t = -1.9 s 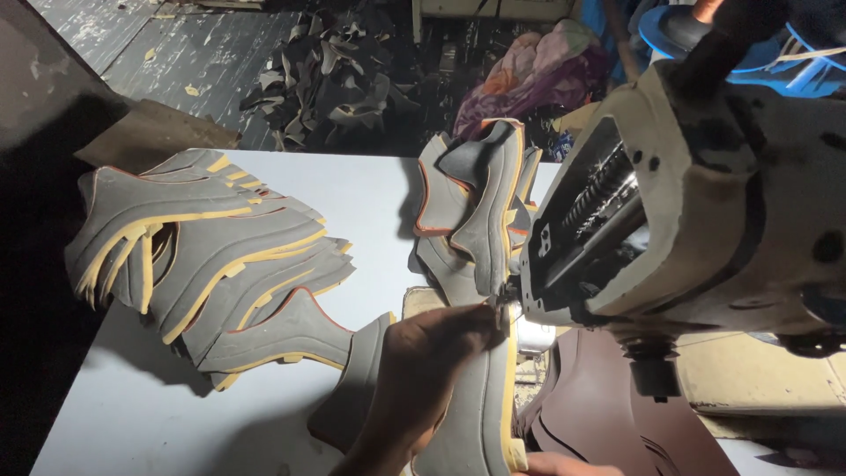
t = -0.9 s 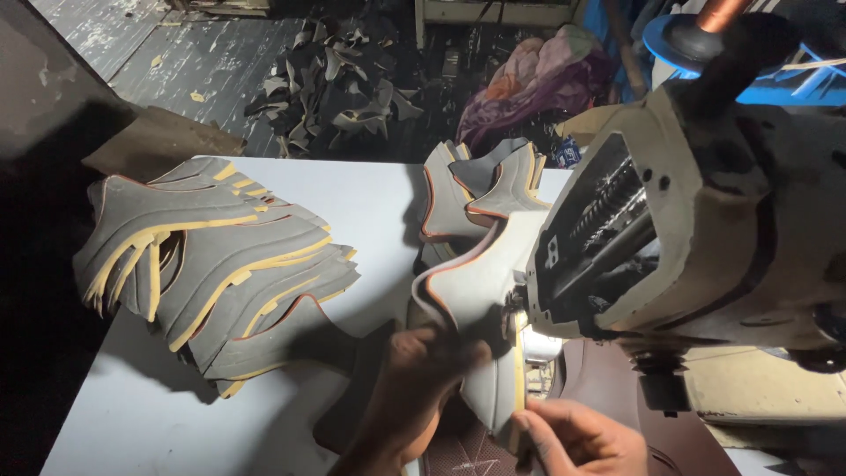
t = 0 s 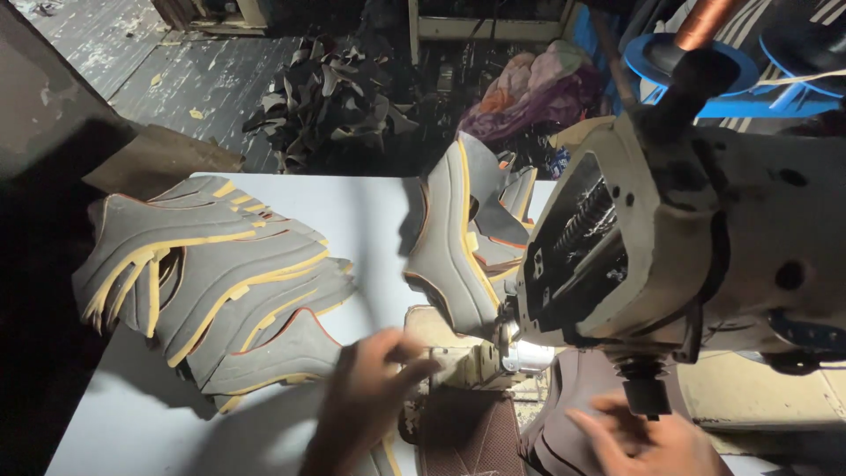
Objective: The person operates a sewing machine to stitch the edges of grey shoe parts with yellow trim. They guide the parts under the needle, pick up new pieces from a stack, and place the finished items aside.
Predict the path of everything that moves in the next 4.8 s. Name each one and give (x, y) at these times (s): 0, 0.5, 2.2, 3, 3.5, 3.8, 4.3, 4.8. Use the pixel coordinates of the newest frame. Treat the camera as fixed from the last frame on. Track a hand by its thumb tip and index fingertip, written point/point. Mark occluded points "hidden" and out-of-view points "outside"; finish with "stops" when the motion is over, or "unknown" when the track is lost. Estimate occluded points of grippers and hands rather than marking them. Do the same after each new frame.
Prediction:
grey shoe part with yellow trim: (373, 443) (366, 424) (466, 446) (475, 451) (469, 420) (472, 383) (458, 319) (452, 286)
brown lining piece: (601, 410) (606, 431) hidden hidden hidden hidden hidden hidden
left hand: (432, 364)/(417, 357) (363, 419)/(345, 425) (463, 412)/(466, 390) (480, 412)/(483, 373) (473, 377)/(453, 315) (477, 414)/(474, 375) (463, 375)/(460, 373) (473, 340)/(474, 326)
right hand: (582, 421)/(593, 411) (640, 441)/(654, 444) unknown

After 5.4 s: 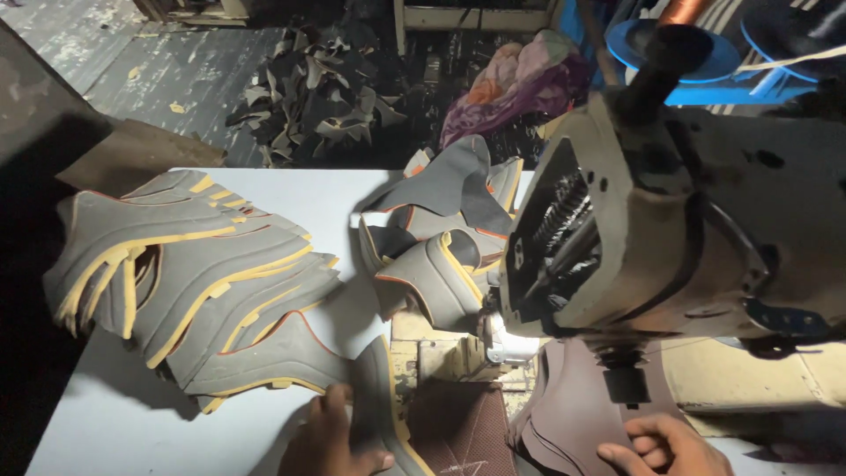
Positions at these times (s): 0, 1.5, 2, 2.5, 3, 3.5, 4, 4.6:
grey shoe part with yellow trim: (374, 410) (454, 447) (452, 448) (452, 413) (456, 346) (455, 293) (432, 246) (462, 262)
grey shoe part with yellow trim: (280, 357) (280, 357) (280, 357) (280, 357) (280, 357) (280, 357) (280, 357) (294, 374)
brown lining piece: hidden (563, 409) (563, 409) (563, 409) (563, 409) (563, 409) (563, 409) (606, 424)
left hand: (386, 459)/(348, 387) (455, 406)/(472, 382) (467, 384)/(467, 356) (455, 379)/(455, 333) (452, 380)/(455, 344) (462, 387)/(452, 375) (451, 311)/(455, 301) (296, 399)/(273, 387)

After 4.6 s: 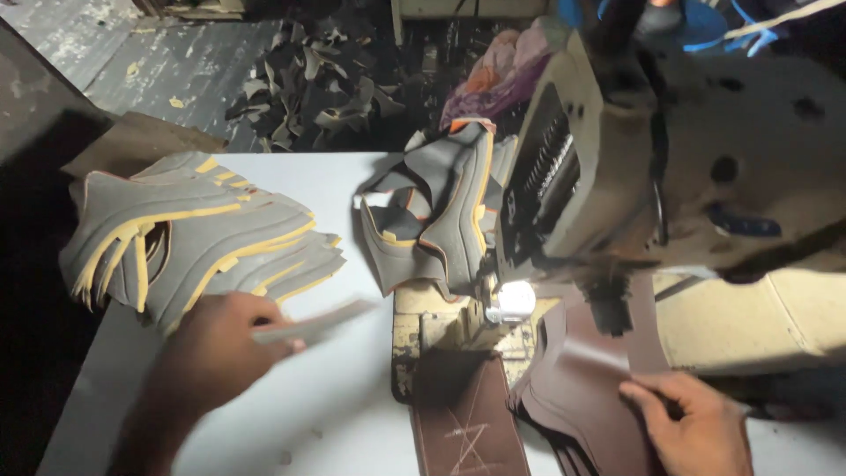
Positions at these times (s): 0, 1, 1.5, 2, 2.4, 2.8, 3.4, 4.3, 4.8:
grey shoe part with yellow trim: (301, 331) (464, 417) (460, 416) (455, 380) (459, 336) (447, 277) (440, 216) (433, 248) (433, 248)
stack of grey shoe parts: (139, 218) (139, 218) (139, 218) (139, 218) (139, 218) (139, 218) (139, 218) (157, 224) (152, 230)
brown lining piece: (592, 377) (424, 467) hidden hidden hidden hidden hidden hidden hidden
left hand: (303, 352)/(282, 342) (456, 383)/(454, 354) (465, 360)/(469, 338) (454, 308)/(454, 273) (457, 370)/(453, 336) (441, 318)/(442, 307) (460, 289)/(458, 283) (119, 204)/(114, 206) (142, 214)/(126, 165)
right hand: (625, 392)/(639, 386) (522, 475)/(508, 450) unknown

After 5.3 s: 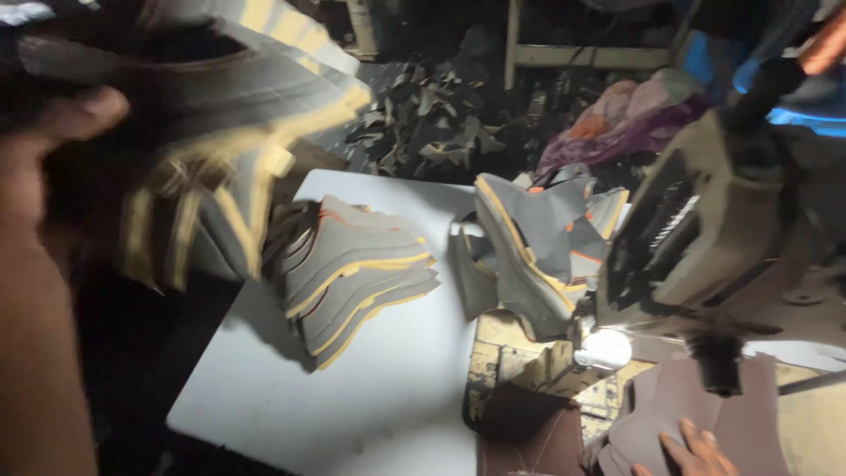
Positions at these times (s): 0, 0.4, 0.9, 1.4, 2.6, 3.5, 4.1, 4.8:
stack of grey shoe parts: (356, 297) (413, 358) (415, 361) (409, 368) stops
grey shoe part with yellow trim: hidden hidden (428, 363) (451, 379) outside (528, 442) (537, 369) (538, 300)
brown lining piece: (654, 430) (654, 430) (677, 441) hidden outside hidden hidden hidden
right hand: (638, 463)/(669, 433) (647, 469)/(690, 438) outside unknown

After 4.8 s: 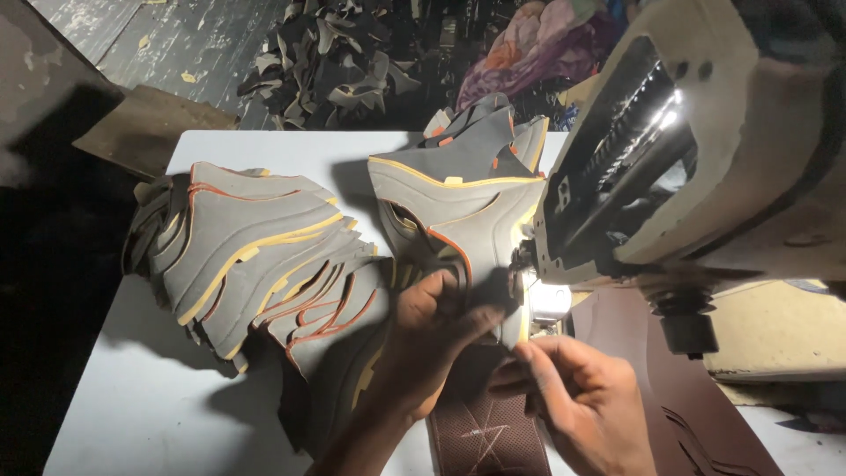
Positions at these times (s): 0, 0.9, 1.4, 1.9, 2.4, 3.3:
grey shoe part with yellow trim: (344, 364) (344, 364) (344, 364) (344, 364) (344, 364) (375, 350)
brown lining piece: (615, 331) (615, 331) (615, 331) (615, 331) (615, 331) (630, 391)
left hand: (495, 312)/(487, 294) (464, 347)/(471, 341) (392, 416)/(398, 408) (440, 411)/(444, 402) (614, 415)/(616, 426) (362, 353)/(345, 338)
right hand: (527, 358)/(514, 356) (592, 421)/(583, 418) unknown

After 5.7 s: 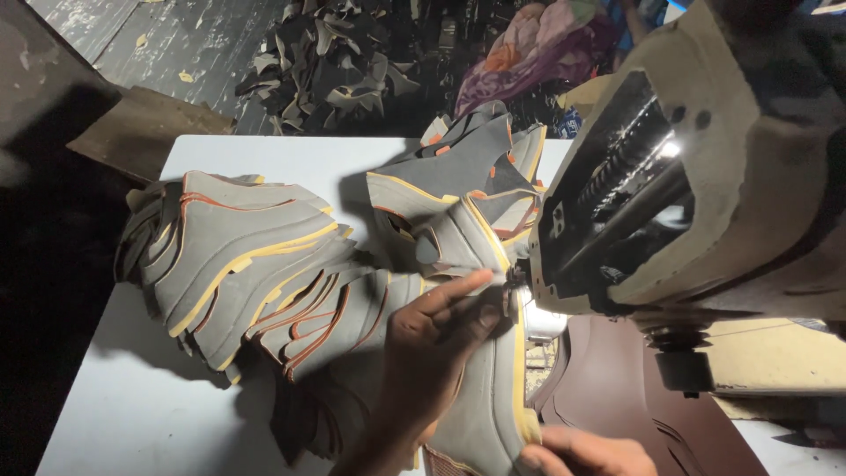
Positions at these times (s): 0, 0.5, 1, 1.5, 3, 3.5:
grey shoe part with yellow trim: (478, 390) (491, 324) (483, 257) (465, 210) stops
grey shoe part with yellow trim: (364, 350) (364, 350) (364, 350) (364, 350) (498, 415) (494, 415)
left hand: (492, 316)/(494, 287) (498, 372)/(479, 314) (485, 355)/(476, 344) (492, 282)/(492, 271) (489, 414)/(497, 391) (499, 369)/(500, 343)
right hand: (533, 449)/(533, 430) (547, 370)/(537, 358) (528, 398)/(521, 387) (530, 344)/(511, 346) (550, 458)/(538, 435) unknown

